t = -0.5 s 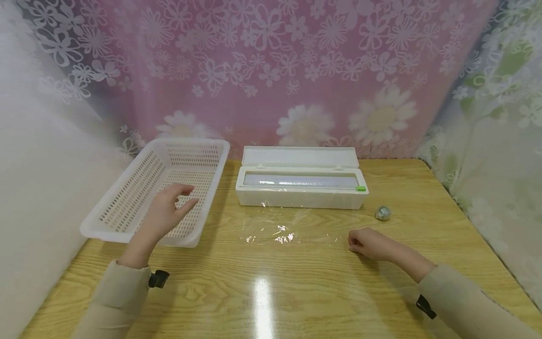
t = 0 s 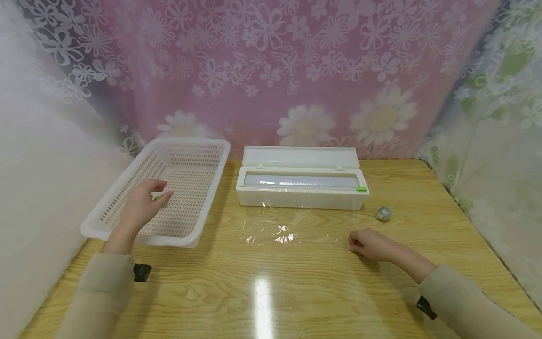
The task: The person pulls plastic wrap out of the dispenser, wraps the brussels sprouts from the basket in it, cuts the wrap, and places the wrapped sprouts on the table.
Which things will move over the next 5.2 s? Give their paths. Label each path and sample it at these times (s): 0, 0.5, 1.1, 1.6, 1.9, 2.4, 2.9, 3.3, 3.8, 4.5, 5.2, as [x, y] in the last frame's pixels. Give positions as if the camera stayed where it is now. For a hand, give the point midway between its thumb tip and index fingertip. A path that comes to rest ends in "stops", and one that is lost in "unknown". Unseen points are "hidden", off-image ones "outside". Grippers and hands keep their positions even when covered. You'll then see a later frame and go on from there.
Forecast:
green brussels sprout: [158, 199] [158, 199] [158, 199] [162, 200] [163, 200] [162, 204] [164, 212] [163, 213] [170, 195] [203, 178] [275, 204]
left hand: [176, 188] [171, 189] [168, 190] [172, 196] [173, 202] [173, 205] [173, 210] [174, 216] [180, 195] [214, 180] [287, 209]

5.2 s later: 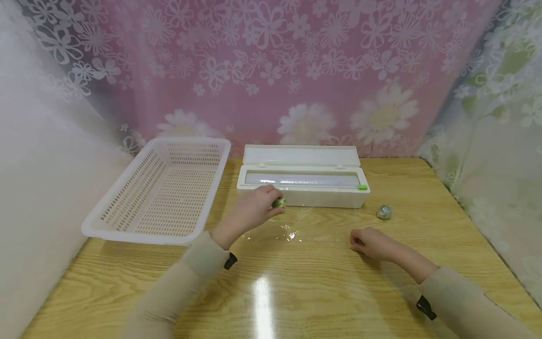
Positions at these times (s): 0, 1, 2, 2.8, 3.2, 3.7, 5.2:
green brussels sprout: [277, 202] [305, 225] [303, 226] [303, 225] [303, 225] [304, 227] [302, 221]
clear plastic wrap sheet: [298, 225] [313, 226] [311, 222] [311, 222] [311, 221] [313, 220] [310, 211]
left hand: [289, 207] [311, 231] [307, 229] [310, 224] [309, 226] [310, 237] [310, 220]
right hand: [357, 246] [356, 246] [344, 248] [342, 238] [341, 238] [343, 234] [316, 226]

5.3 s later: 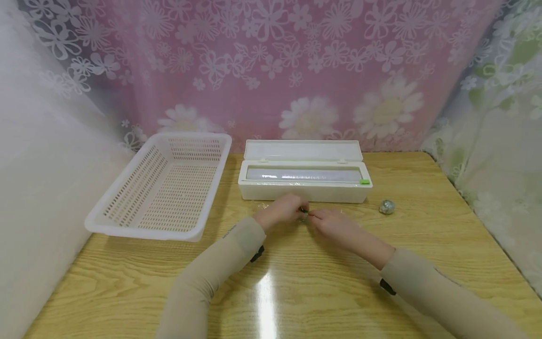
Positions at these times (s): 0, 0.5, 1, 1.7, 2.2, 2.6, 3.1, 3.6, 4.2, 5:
green brussels sprout: [305, 217] [304, 214] [307, 212] [304, 208] stops
right hand: [317, 220] [315, 214] [315, 211] [313, 210] [312, 208] [313, 210] [316, 209] [313, 208] [314, 209] [319, 206]

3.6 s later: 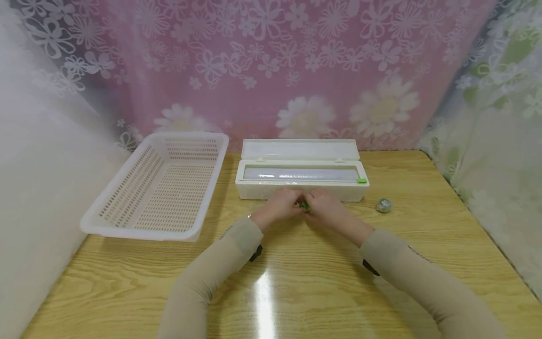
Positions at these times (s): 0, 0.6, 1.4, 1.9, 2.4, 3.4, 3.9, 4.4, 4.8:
clear plastic wrap sheet: [303, 203] [305, 204] [304, 205] [278, 209] stops
left hand: [313, 206] [311, 207] [306, 208] [314, 200] [329, 191] [360, 180] [369, 184] stops
right hand: [310, 207] [312, 208] [316, 205] [337, 187] [360, 179] stops

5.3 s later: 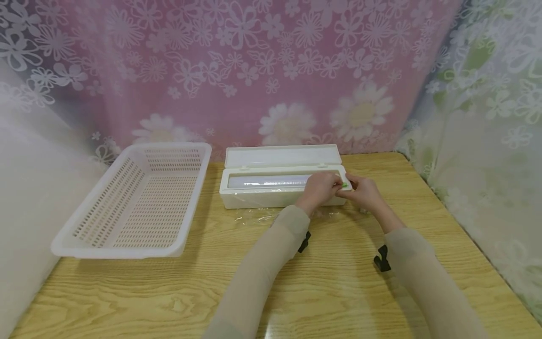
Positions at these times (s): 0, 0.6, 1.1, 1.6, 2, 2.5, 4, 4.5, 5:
green slide cutter: [345, 185] [345, 185] [344, 185] [343, 186] [342, 184] [342, 185] [327, 185] [325, 185] [320, 185]
left hand: [347, 187] [344, 187] [342, 187] [342, 187] [341, 187] [340, 188] [328, 188] [326, 187] [322, 188]

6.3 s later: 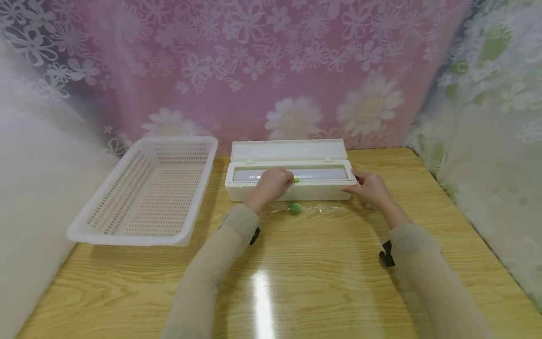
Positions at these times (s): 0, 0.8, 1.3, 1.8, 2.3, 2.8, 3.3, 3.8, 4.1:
green slide cutter: [296, 180] [292, 181] [289, 181] [272, 181] [265, 180] [263, 181] [260, 180] stops
left hand: [298, 183] [293, 184] [289, 183] [270, 183] [266, 184] [265, 183] [263, 183] [269, 181] [268, 181]

